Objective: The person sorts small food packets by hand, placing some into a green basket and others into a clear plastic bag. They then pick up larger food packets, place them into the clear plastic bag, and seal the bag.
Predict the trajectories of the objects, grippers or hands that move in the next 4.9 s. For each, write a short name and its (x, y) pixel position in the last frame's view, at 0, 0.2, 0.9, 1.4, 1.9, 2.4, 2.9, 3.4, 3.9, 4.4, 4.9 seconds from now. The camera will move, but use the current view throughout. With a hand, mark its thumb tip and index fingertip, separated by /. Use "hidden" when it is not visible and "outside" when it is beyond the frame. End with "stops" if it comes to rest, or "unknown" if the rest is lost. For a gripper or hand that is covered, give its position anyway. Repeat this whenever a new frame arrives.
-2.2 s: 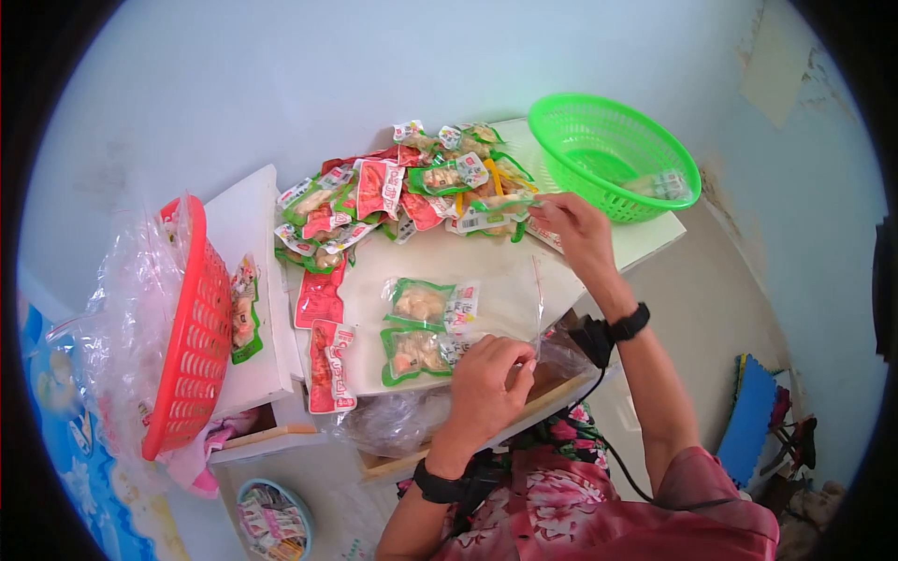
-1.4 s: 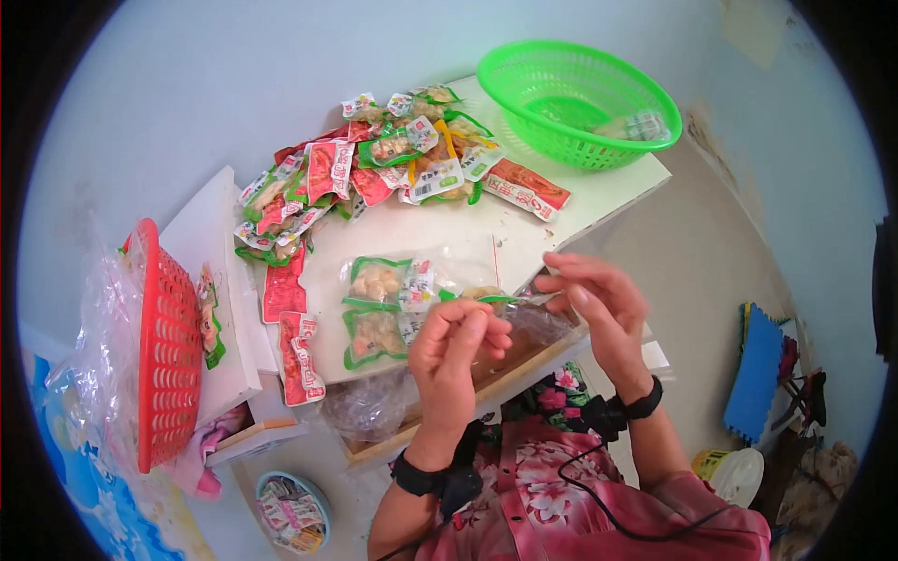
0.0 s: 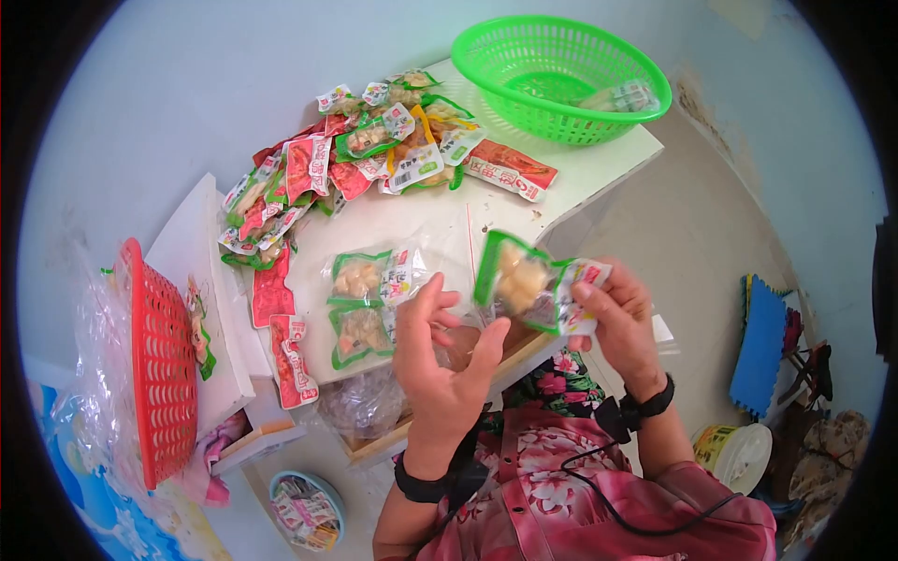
green-edged snack packet: (536, 285) (563, 272) (457, 272) (400, 264) (385, 250) stops
green-edged snack packet: (375, 133) (375, 133) (375, 133) (375, 133) (375, 133) (375, 133) (371, 135) (375, 138) (494, 156) (525, 235) (500, 263)
clear zip bag with snack packets: (397, 295) (397, 295) (399, 293) (386, 297) (410, 284) (401, 268) (378, 270) (371, 277) (395, 272) (392, 264) (395, 272)
left hand: (498, 322)/(448, 281) (482, 304)/(443, 275) (475, 292)/(475, 287) (499, 290)/(497, 282) (391, 327)/(386, 317) (396, 321)/(399, 281) (396, 329)/(396, 292) (396, 333)/(393, 296) (389, 326)/(384, 295) (476, 284)/(443, 261) (459, 287)/(451, 271)
right hand: (579, 287)/(569, 275) (604, 273)/(594, 267) (499, 265)/(485, 256) (438, 273)/(429, 243) (464, 258)/(462, 243) (484, 175)/(472, 174) (392, 130)/(402, 114) (383, 133)/(389, 127) (528, 159)/(527, 161) (558, 247)/(550, 239) (536, 265)/(525, 264)

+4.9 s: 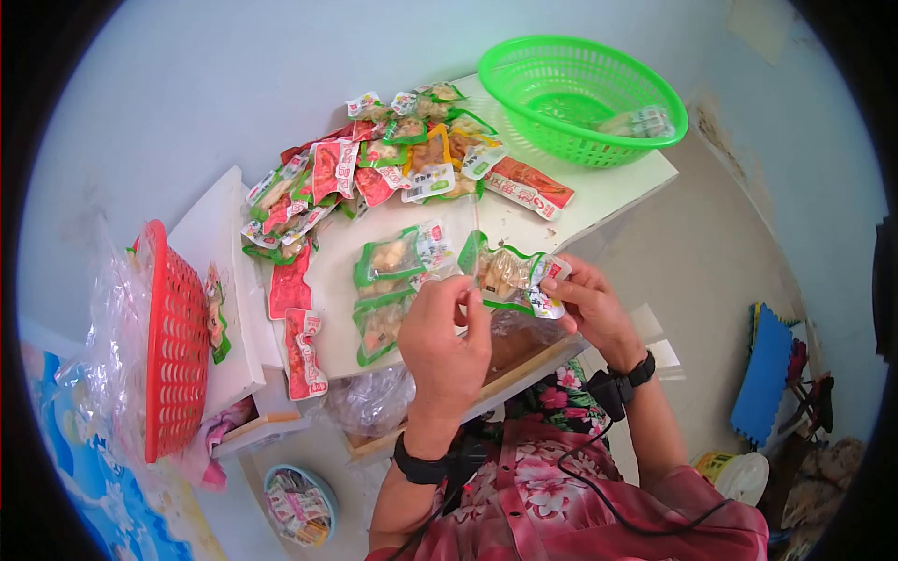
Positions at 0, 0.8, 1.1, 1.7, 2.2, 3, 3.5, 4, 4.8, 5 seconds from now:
green-edged snack packet: (514, 276) (421, 297) (427, 294) (411, 307) (437, 284) (447, 305) (436, 311) (437, 308) (438, 294) (432, 295)
clear zip bag with snack packets: (414, 276) (409, 294) (431, 286) (419, 291) (430, 288) (435, 293) (428, 295) (432, 289) (431, 280) (429, 282)
left hand: (474, 296)/(467, 279) (509, 290)/(507, 266) (395, 330)/(371, 299) (402, 349)/(348, 304) (400, 354)/(364, 306) (411, 352)/(390, 316) (397, 333)/(392, 318) (409, 331)/(393, 346) (401, 328)/(390, 345) (394, 331)/(386, 343)
right hand: (547, 280)/(537, 279) (479, 290)/(465, 282) (457, 290)/(466, 284) (430, 294)/(440, 285) (463, 275)/(458, 271) (454, 281)/(440, 277) (444, 293)/(437, 291) (444, 284)/(438, 279) (446, 290)/(443, 273) (443, 300)/(443, 267)

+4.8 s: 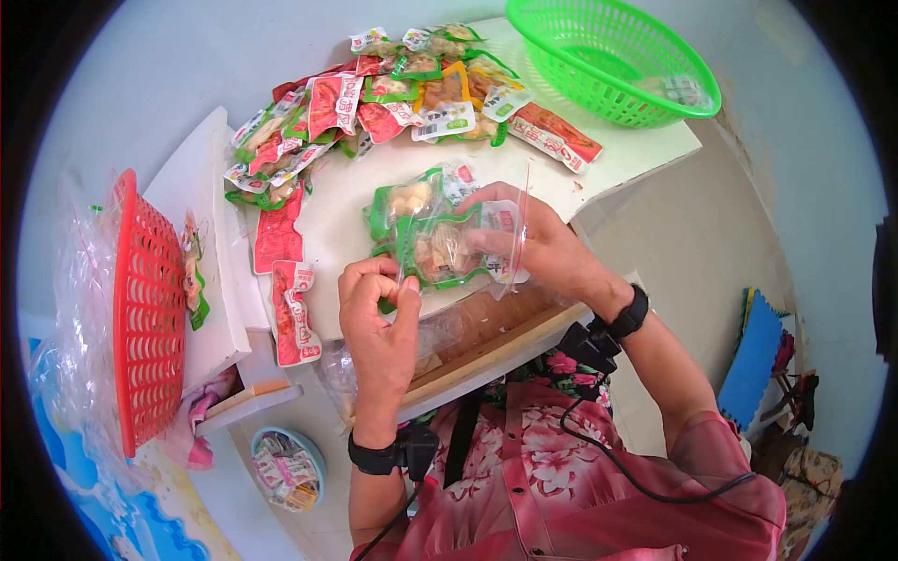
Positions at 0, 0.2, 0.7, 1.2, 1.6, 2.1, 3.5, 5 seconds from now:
green-edged snack packet: (424, 195) (424, 195) (424, 195) (424, 195) (424, 195) (383, 200) hidden hidden
green-edged snack packet: (455, 245) (448, 247) (424, 261) (416, 263) (426, 264) (399, 268) hidden hidden
clear zip bag with snack packets: (450, 229) (447, 231) (433, 239) (431, 241) (438, 239) (401, 220) (375, 175) (388, 174)
left hand: (412, 283)/(398, 304) (404, 287)/(393, 301) (352, 281)/(320, 245) (415, 270)/(362, 231) (421, 272)/(373, 235) (420, 269)/(338, 241) (410, 239)/(381, 198) (417, 211)/(390, 185)
right hand: (472, 241)/(466, 221) (466, 252)/(465, 214) (453, 254)/(454, 223) (449, 230)/(449, 220) (495, 246)/(526, 161) (451, 179)/(424, 82) (458, 221)/(455, 73) (462, 218)/(446, 175)

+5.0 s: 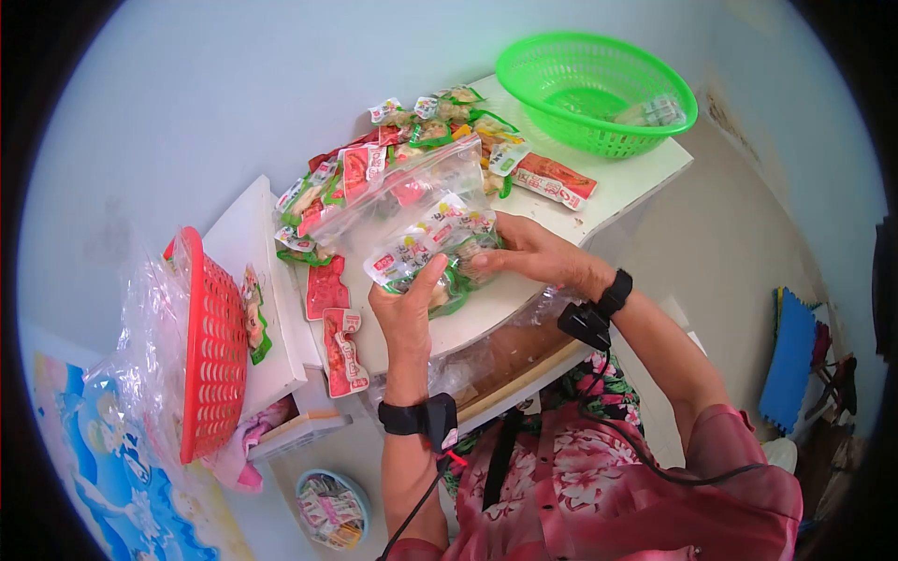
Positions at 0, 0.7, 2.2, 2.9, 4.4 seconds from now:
left hand: (440, 259)/(417, 240) (436, 263)/(421, 248) (432, 264)/(416, 247) (430, 264)/(419, 247) (347, 196)/(358, 181)
right hand: (475, 261)/(462, 228) (479, 262)/(454, 228) (475, 283)/(464, 231) (467, 274)/(462, 227) (455, 143)/(453, 147)

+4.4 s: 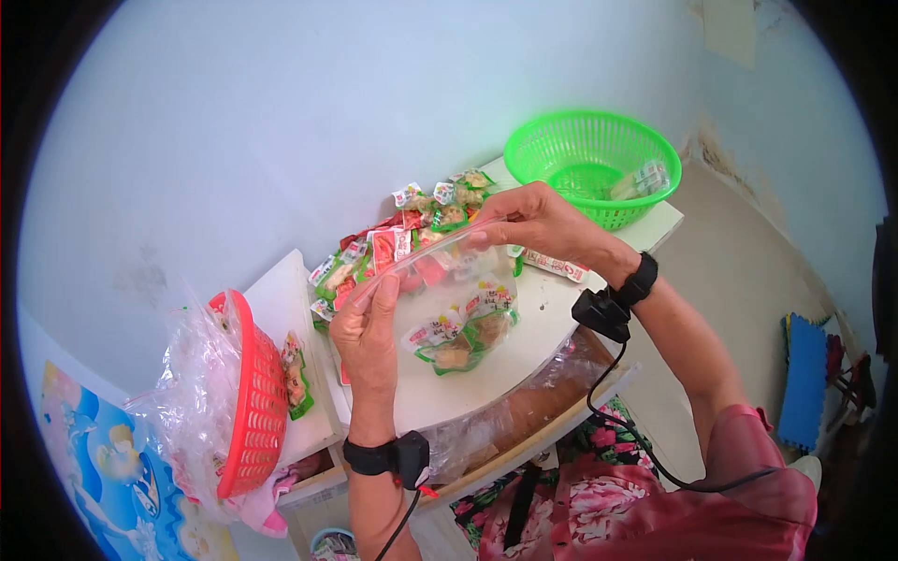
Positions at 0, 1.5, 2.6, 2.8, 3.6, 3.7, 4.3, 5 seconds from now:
left hand: (391, 280)/(398, 268) (368, 303)/(364, 304) (357, 302)/(355, 301) (367, 290)/(360, 275) (399, 283)/(391, 279) (384, 293)/(374, 287) (417, 313)/(423, 300) (413, 319)/(388, 290)
right hand: (476, 239)/(474, 241) (497, 229)/(495, 226) (502, 223)/(501, 223) (497, 217)/(494, 220) (500, 226)/(498, 225) (500, 225)/(497, 225) (492, 279)/(477, 272) (495, 268)/(515, 286)

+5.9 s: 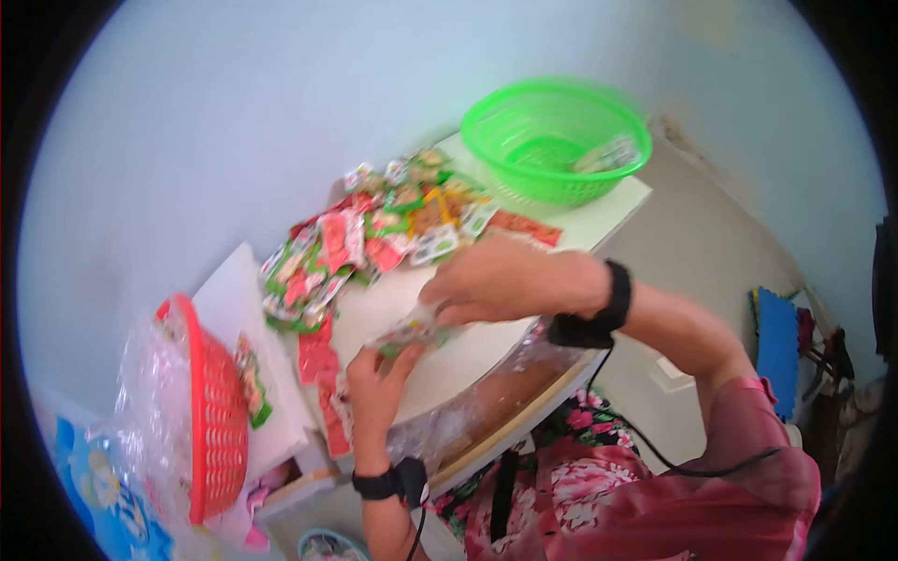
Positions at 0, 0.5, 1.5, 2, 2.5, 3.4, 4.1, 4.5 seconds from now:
clear zip bag with snack packets: (414, 332) (466, 200) (577, 160) stops
empty clear plastic bag: hidden hidden hidden (537, 347) (537, 347) (480, 373) (467, 379) (437, 371)
left hand: (415, 349)/(400, 334) (432, 369)/(401, 329) (411, 374)/(406, 334) (377, 366)/(370, 344) (373, 369)/(368, 348) (444, 402)/(423, 372) (432, 404)/(418, 391) (355, 415)/(356, 412)
right hand: (447, 317)/(451, 303) (491, 153)/(493, 164) (585, 146)/(596, 132) (552, 278)/(544, 270) (577, 356)/(579, 345) (531, 295)/(511, 306) (525, 284)/(525, 294) (512, 274)/(505, 277)

